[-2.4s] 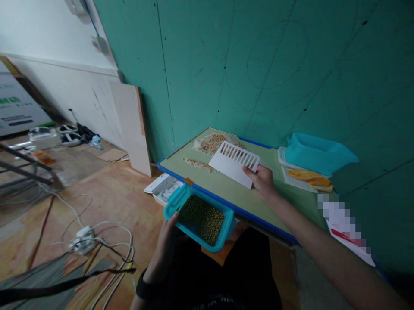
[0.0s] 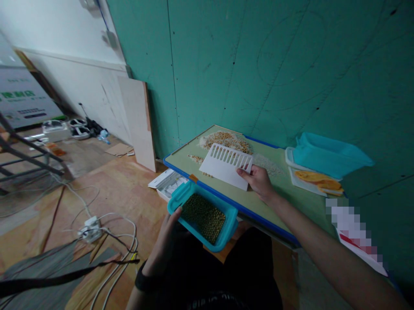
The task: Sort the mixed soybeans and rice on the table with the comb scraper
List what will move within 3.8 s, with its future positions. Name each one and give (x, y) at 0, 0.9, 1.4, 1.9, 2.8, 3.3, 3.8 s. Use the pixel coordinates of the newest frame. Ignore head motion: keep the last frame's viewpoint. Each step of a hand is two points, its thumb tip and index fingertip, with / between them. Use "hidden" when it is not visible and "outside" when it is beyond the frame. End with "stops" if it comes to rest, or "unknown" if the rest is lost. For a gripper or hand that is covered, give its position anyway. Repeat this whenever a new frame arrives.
white comb scraper: (226, 166) (224, 174) (229, 170) (223, 172) (238, 163) (237, 166) (233, 168)
left hand: (181, 216)/(183, 208) (178, 208)/(187, 204) (180, 210)/(183, 202) (180, 205)/(186, 201) unknown
right hand: (236, 170)/(237, 173) (233, 178)/(235, 179) (238, 176)/(239, 177) (232, 180)/(230, 181) (244, 166)/(246, 169) (245, 169)/(247, 170) (243, 170)/(245, 172)

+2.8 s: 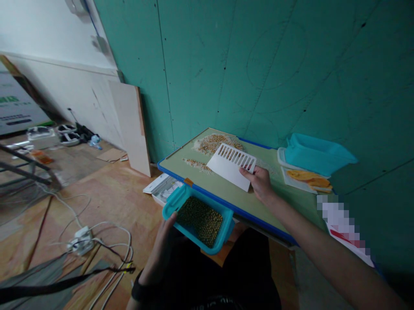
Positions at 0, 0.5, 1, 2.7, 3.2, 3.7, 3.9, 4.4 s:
white comb scraper: (232, 165) (231, 168) (227, 170) (206, 167) (202, 165) (221, 182) (220, 182) (215, 179)
teal container with beans: (198, 219) (198, 219) (199, 219) hidden (197, 220) (193, 220) (191, 219) (189, 219)
right hand: (238, 168)/(241, 170) (238, 171)/(241, 172) (237, 172)/(239, 174) (214, 169)/(216, 170) (210, 167)/(212, 168) (228, 189)/(228, 193) (225, 189)/(226, 193) (220, 188)/(222, 191)

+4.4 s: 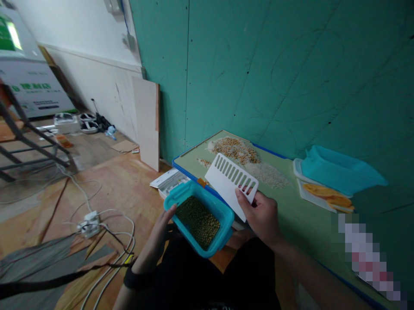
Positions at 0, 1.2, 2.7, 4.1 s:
white comb scraper: (231, 183) (230, 186) (227, 183) (241, 193)
left hand: (174, 207)/(181, 205) (174, 206)/(181, 204) (176, 202)/(180, 203) (182, 206)/(188, 204)
right hand: (236, 192)/(236, 196) (238, 196)/(238, 202) (235, 194)/(237, 203) (251, 205)/(249, 206)

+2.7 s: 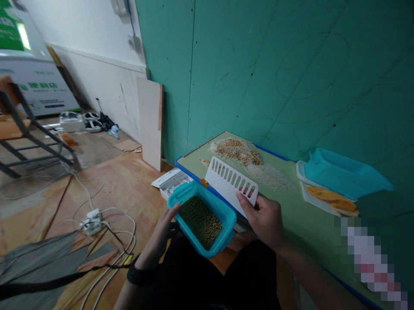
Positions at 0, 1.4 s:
white comb scraper: (231, 184) (244, 194)
left hand: (178, 202)/(182, 202) (185, 206)/(190, 204)
right hand: (239, 195)/(240, 204) (255, 207)/(253, 208)

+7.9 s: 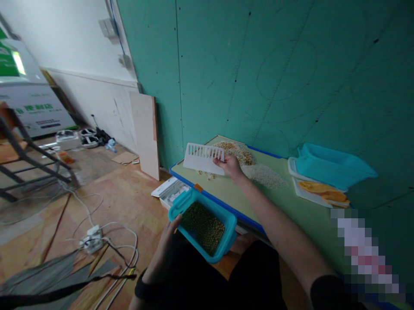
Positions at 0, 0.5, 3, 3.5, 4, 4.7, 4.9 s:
white comb scraper: (204, 159) (202, 161) (214, 186) (213, 178) (215, 174) (226, 151) (219, 152)
right hand: (211, 160)/(212, 160) (209, 163)/(211, 163) (225, 194)/(222, 192) (227, 186)/(226, 185) (229, 185)/(228, 184) (233, 156)/(234, 157) (225, 155)/(227, 154)

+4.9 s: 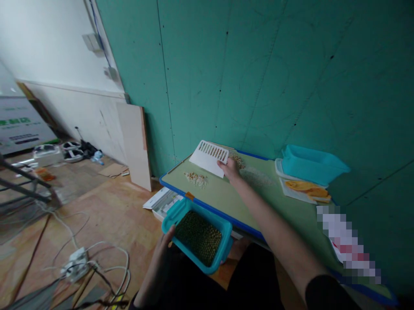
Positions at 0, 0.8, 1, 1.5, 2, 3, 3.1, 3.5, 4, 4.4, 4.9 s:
white comb scraper: (209, 158) (204, 164) (202, 164) (199, 165) (198, 166) (194, 168) (194, 169) (192, 170) (190, 169) stops
teal container with beans: (198, 234) (198, 234) (198, 233) (198, 234) (198, 234) (196, 236) (194, 235) (184, 231) (185, 230) (184, 230) (167, 222)
right hand: (215, 161)/(217, 159) (212, 167)/(213, 166) (210, 167)/(211, 166) (207, 168)/(207, 166) (205, 169)/(206, 167) (202, 171)/(203, 169) (202, 172)/(203, 170) (200, 173)/(201, 171) (194, 175)/(197, 171) stops

